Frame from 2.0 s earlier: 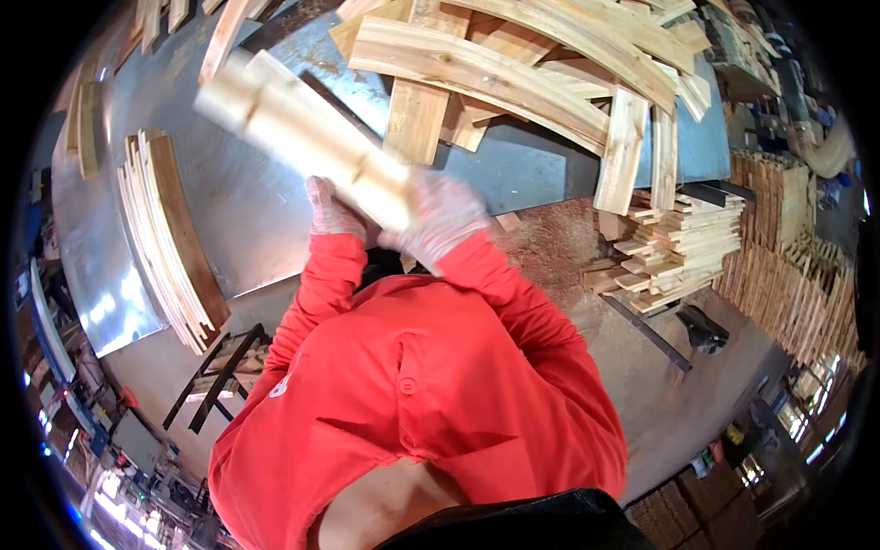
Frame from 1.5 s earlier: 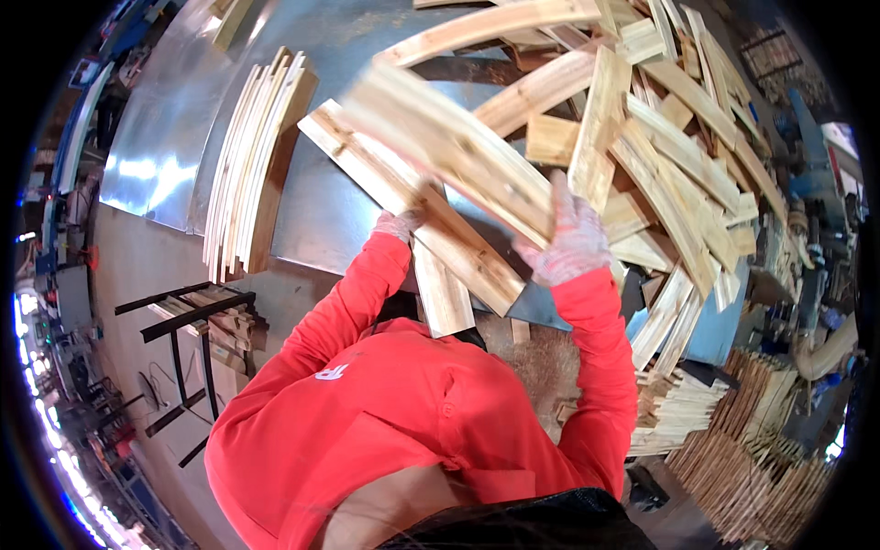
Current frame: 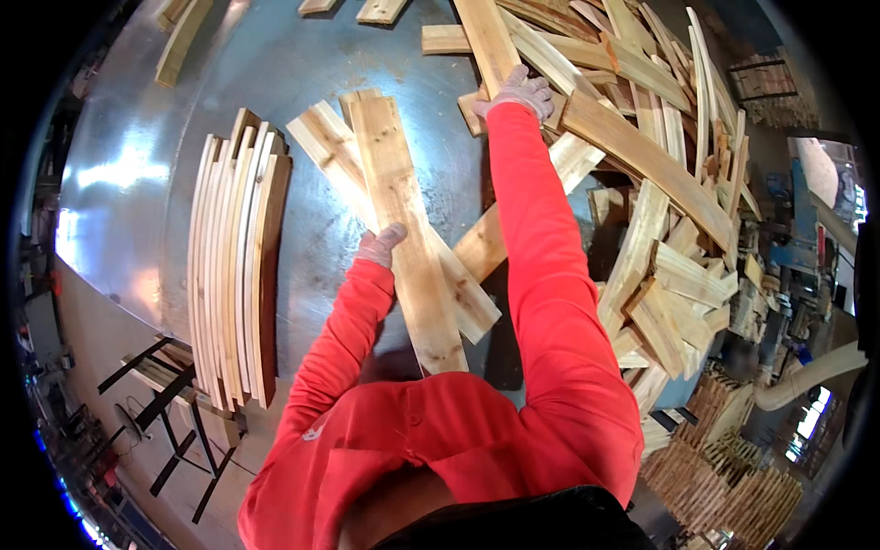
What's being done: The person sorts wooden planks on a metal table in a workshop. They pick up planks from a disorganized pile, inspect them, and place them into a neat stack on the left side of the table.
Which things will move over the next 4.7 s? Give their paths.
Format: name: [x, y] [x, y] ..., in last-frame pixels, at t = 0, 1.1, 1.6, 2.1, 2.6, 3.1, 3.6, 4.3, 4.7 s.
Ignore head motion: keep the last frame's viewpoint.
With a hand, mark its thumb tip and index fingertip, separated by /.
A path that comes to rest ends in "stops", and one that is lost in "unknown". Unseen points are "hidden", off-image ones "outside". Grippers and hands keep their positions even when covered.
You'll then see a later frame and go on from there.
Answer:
curved pinkish wooden plank: [389, 213] [365, 279] [279, 256] [266, 311] stops
pale knotty curved plank: [385, 227] [371, 279] [287, 260] [276, 290] stops
light tan curved plank: [406, 231] [384, 274] [297, 260] [286, 291] stops
golden curved plank: [490, 44] [399, 224] [318, 239] [356, 281] [193, 428] hidden hidden hidden hidden
pale wide wooden plank: [557, 172] [557, 172] [557, 172] [494, 193] [425, 247] [430, 261] [437, 278] [301, 260] [295, 281]
brown curved plank: [650, 162] [650, 162] [650, 162] [650, 162] [650, 162] [650, 162] [650, 162] [454, 186] [439, 280]
left hand: [397, 225]/[396, 221] [342, 286]/[328, 275] [304, 347]/[295, 319] [361, 320]/[357, 298] [206, 429]/[198, 421] [184, 413]/[184, 413] [204, 441]/[218, 427] [307, 329]/[288, 307] [302, 341]/[251, 325]
right hand: [478, 96]/[519, 65] [380, 312]/[390, 275] [307, 348]/[332, 294] [454, 228]/[532, 215] [390, 292]/[432, 253] [393, 267]/[412, 250] [413, 339]/[412, 323] [458, 200]/[473, 150] [470, 193]/[410, 210]

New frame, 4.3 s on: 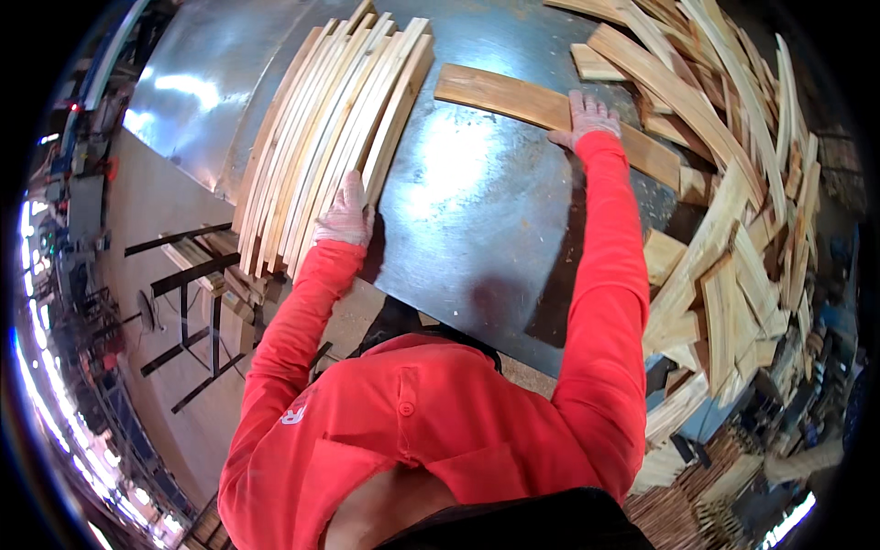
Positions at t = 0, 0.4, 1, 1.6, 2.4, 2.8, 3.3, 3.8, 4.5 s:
brown curved plank: [557, 113] [537, 157] [565, 200] [437, 91] outside outside stops
long blond wooden plank: [694, 258] [694, 258] [693, 244] [534, 141] [388, 133] stops
yellowish curved plank: hidden hidden [718, 324] [718, 324] [718, 324] [718, 324] [765, 300] [775, 255] [505, 206]
whitish curved planks: hidden hidden hidden hidden hidden [721, 178] [737, 184] [612, 178] [558, 237]
left hand: [370, 209]/[359, 181] [362, 213]/[317, 175] [490, 240]/[489, 220] [421, 170]/[416, 157] [299, 20]/[292, 16] [533, 65]/[536, 50] [684, 176]/[691, 133] [590, 199]/[571, 175] [505, 219]/[511, 208]
right hand: [556, 132]/[578, 93] [580, 94]/[517, 105] [618, 319]/[667, 316] [497, 217]/[511, 199] [423, 193]/[445, 163] [659, 334]/[706, 325] [701, 322]/[729, 342] [717, 288]/[742, 286] [579, 258]/[542, 232]

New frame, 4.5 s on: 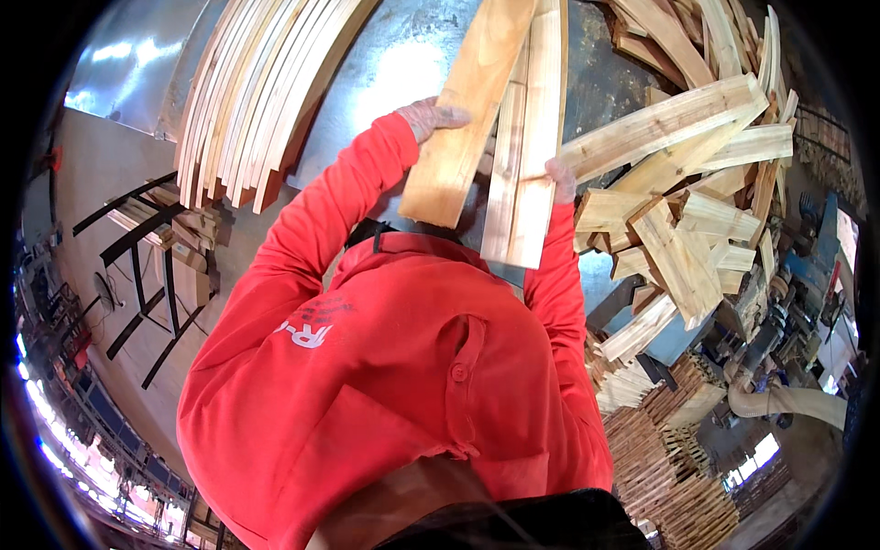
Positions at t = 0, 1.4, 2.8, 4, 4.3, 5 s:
yellowish curved plank: [470, 107] [431, 91] [427, 47] stops
whitish curved planks: [529, 137] [419, 79] [411, 40] stops
cream curved plank: hidden [733, 161] [491, 85] [462, 34] stops
reddish curved plank: [670, 39] [670, 39] [670, 39] [656, 28] [628, 9] hidden
left hand: [470, 119]/[476, 112] [435, 142]/[389, 97] [431, 117]/[385, 60] [419, 140]/[376, 80] [404, 160]/[361, 102] [406, 155]/[373, 107]
right hand: [551, 160]/[511, 134] [565, 123]/[612, 120] [455, 141]/[450, 128] [610, 52]/[628, 32] [658, 80]/[665, 66] outside

